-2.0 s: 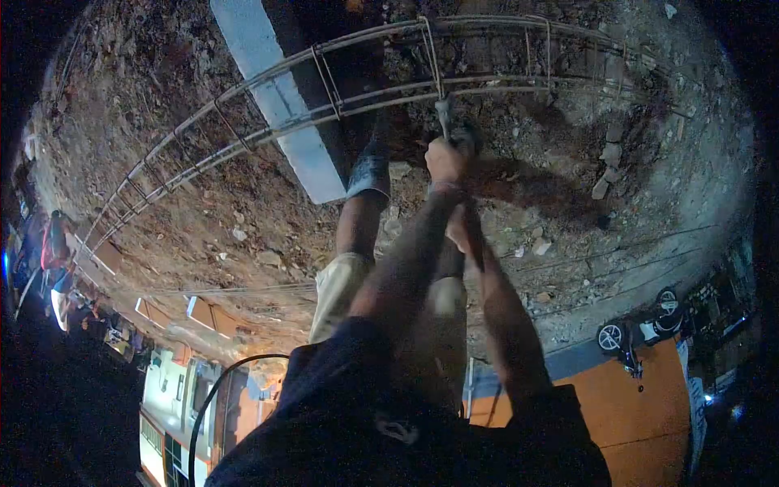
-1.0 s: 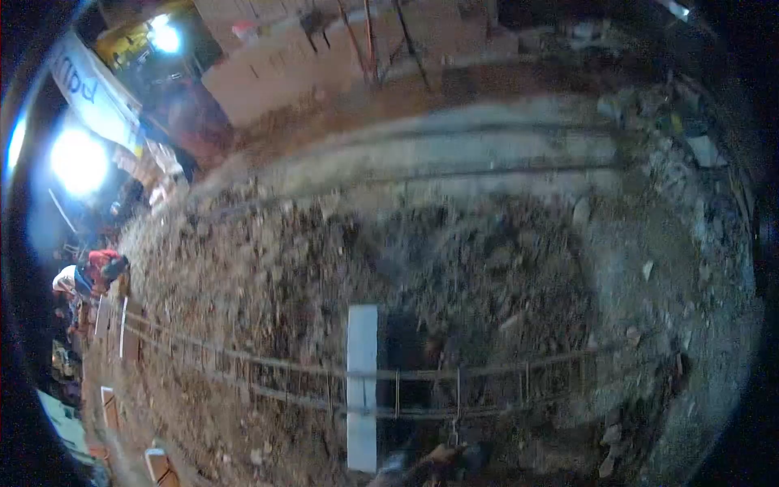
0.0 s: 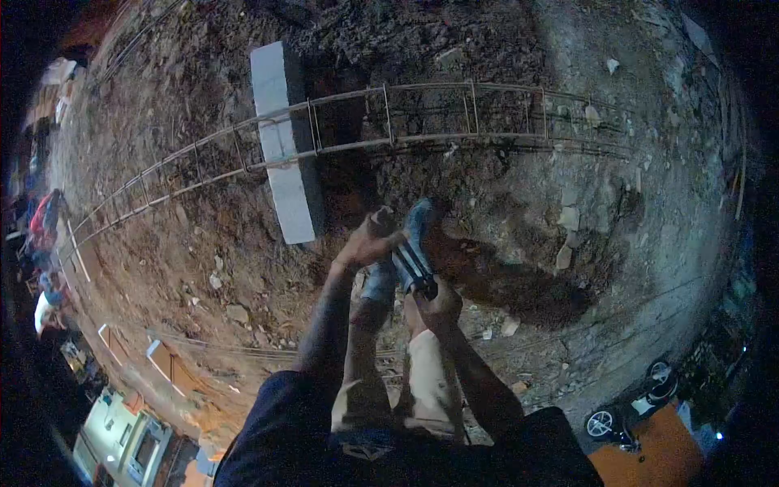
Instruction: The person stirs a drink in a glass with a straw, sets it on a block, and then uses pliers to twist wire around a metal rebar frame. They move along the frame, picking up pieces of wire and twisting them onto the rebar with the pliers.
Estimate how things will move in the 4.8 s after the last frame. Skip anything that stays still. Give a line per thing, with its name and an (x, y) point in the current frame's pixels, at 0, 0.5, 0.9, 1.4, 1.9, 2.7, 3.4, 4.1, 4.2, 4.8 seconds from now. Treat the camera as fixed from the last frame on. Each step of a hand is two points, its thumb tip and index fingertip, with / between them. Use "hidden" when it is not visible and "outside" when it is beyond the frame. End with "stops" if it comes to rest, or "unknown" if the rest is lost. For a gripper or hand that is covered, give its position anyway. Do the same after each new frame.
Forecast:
long metal pliers: (408, 258) (381, 275) (338, 290) (291, 209) stops
thin tie wire: hidden hidden hidden (239, 297) (243, 278) (290, 274) (352, 262) (336, 256) (339, 257) (366, 300)
left hand: (391, 233)/(375, 214) (337, 281)/(332, 256) (260, 282)/(268, 269) (224, 289)/(241, 277) (238, 276)/(250, 272) (286, 293)/(300, 300) (333, 311)/(337, 281) (296, 298)/(310, 265) (305, 289)/(335, 269) (341, 323)/(351, 306)
right hand: (420, 286)/(435, 273) (399, 322)/(400, 293) (338, 321)/(348, 316) (288, 236)/(291, 222) (225, 255)/(230, 255) (278, 212)/(286, 214) (388, 165)/(382, 166) (397, 165)/(388, 170) (399, 176)/(387, 181) (438, 236)/(426, 250)

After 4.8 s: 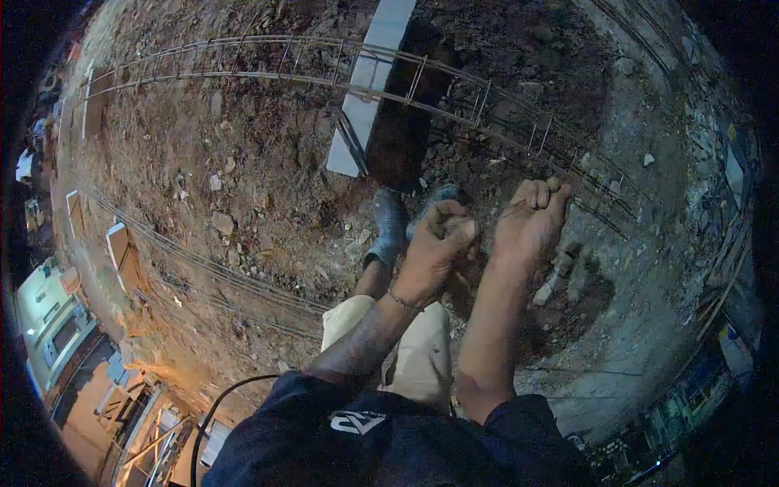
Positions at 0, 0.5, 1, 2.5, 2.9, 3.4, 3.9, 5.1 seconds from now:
thin tie wire: (493, 212) (543, 258) (607, 265) hidden hidden hidden hidden (599, 333)
left hand: (466, 223)/(466, 216) (513, 259)/(501, 232) (585, 266)/(597, 273) unknown
right hand: (568, 186)/(555, 192) (641, 259)/(631, 260) (647, 245)/(642, 242) unknown

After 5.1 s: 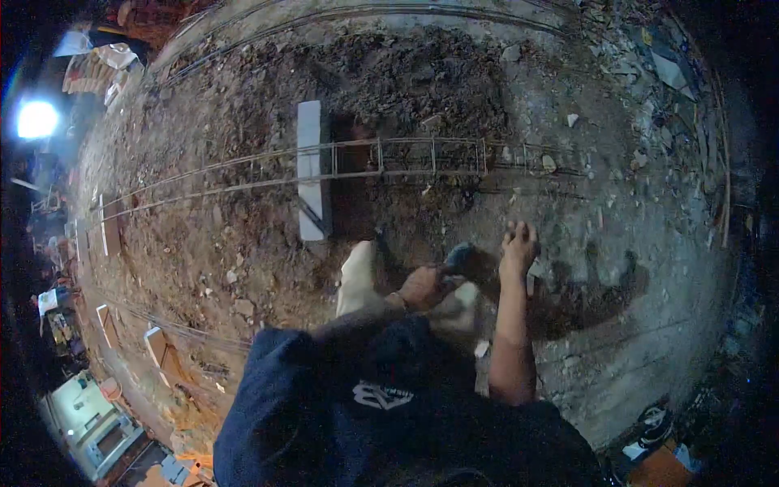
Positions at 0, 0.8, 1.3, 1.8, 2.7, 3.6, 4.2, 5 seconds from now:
thin tie wire: (480, 261) (436, 184) (435, 176) (434, 178) (436, 175) (435, 178) (429, 176) (433, 170)
left hand: (442, 276)/(450, 264) (432, 173)/(432, 169) (434, 162)/(436, 156) (431, 180)/(431, 173) (435, 178)/(436, 176) (431, 182)/(433, 172) (428, 172)/(427, 166) (424, 170)/(425, 167)
right hand: (523, 225)/(521, 221) (442, 191)/(442, 188) (440, 179)/(436, 179) (446, 178)/(443, 173) (433, 180)/(439, 175) (441, 182)/(442, 183) (428, 178)/(431, 176) (438, 171)/(434, 173)

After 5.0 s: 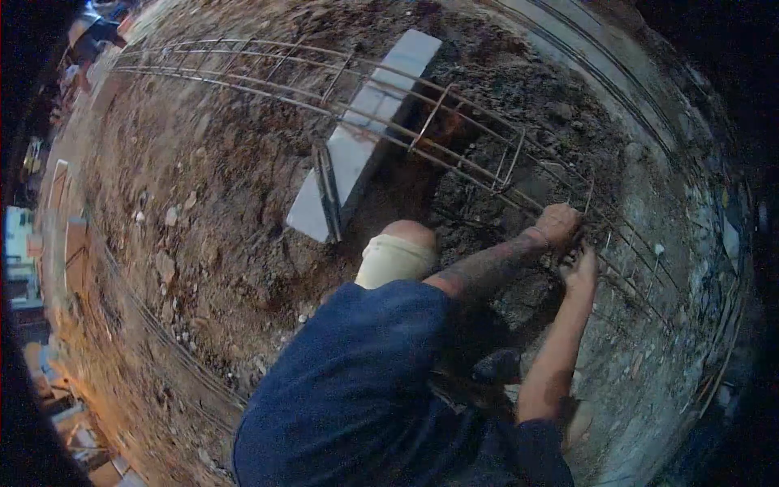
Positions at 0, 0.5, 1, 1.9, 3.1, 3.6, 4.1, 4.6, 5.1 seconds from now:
long metal pliers: (327, 192) (327, 192) (320, 176) (583, 197) (573, 300) (585, 286) (595, 295) (618, 286) (613, 285)
left hand: (574, 224)/(575, 220) (576, 227)/(573, 227) (341, 171)/(325, 169) (595, 234)/(602, 205) (565, 222)/(563, 227) (576, 246)/(585, 233) (597, 283)/(603, 276) (621, 277)/(624, 266) (619, 276)/(613, 268)
right hand: (585, 237)/(574, 238) (589, 233)/(582, 241) (580, 233)/(576, 235) (560, 289)/(587, 254) (575, 314)/(578, 304) (593, 299)/(601, 292) (612, 282)/(605, 299) (633, 300)/(636, 294) (636, 290)/(636, 291)

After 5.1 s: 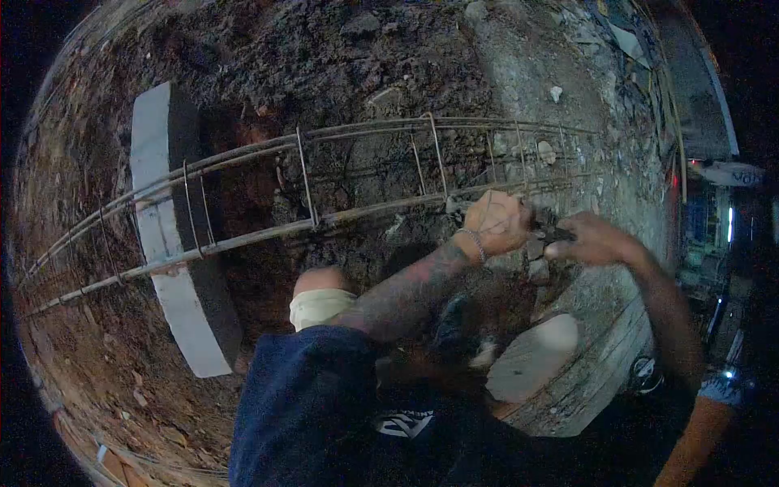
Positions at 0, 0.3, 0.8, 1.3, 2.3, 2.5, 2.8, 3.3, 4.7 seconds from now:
long metal pliers: (526, 228) (504, 262) (480, 283) (490, 288) (498, 301) (513, 293) (515, 279) (485, 267) hidden
thin tie wire: hidden hidden hidden hidden hidden (460, 246) (466, 236) (478, 213) (459, 144)
left hand: (528, 229)/(517, 219) (505, 263)/(516, 244) (482, 277)/(481, 273) (492, 278)/(496, 269) (497, 292)/(516, 269) (478, 264)/(478, 245) (477, 258)/(477, 255) (480, 221)/(474, 207) (433, 121)/(428, 115)
right hand: (559, 241)/(560, 232) (517, 297)/(513, 310) (477, 315)/(488, 309) (501, 318)/(504, 322) (496, 325)/(505, 310) (510, 332)/(524, 307) (513, 328)/(525, 305) (488, 303)/(493, 289) (479, 161)/(481, 165)

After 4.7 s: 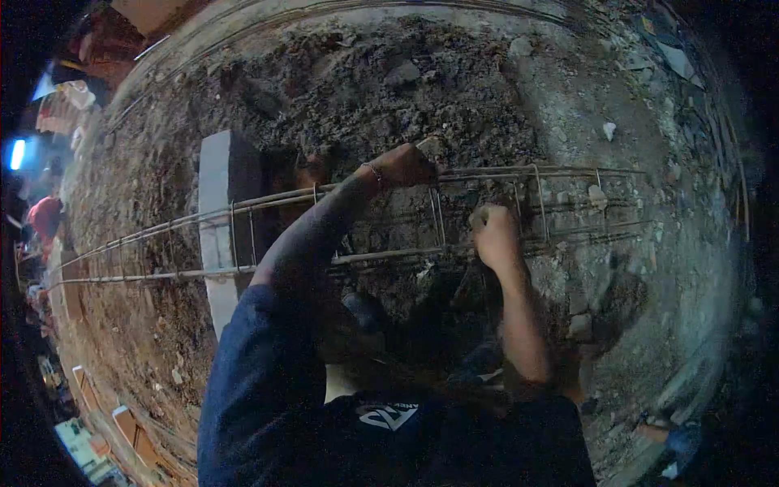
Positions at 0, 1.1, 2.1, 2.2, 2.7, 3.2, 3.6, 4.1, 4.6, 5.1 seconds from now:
thin tie wire: (456, 197) (442, 174) (431, 186) (444, 192) (437, 193) (431, 180) (431, 186) (431, 191) (437, 178) (426, 139)
left hand: (429, 177)/(429, 170) (440, 164)/(435, 155) (419, 183)/(403, 179) (418, 185)/(402, 181) (423, 181)/(415, 179) (424, 188)/(420, 188) (428, 181)/(409, 190) (414, 190)/(399, 191) (423, 174)/(411, 165) (414, 145)/(416, 140)
right hand: (476, 214)/(480, 217) (447, 192)/(453, 186) (443, 186)/(451, 187) (444, 187)/(449, 189) (474, 203)/(462, 209) (443, 170)/(443, 180) (452, 183)/(447, 189) (455, 181)/(444, 185) (447, 184)/(450, 183) (446, 127)/(448, 131)

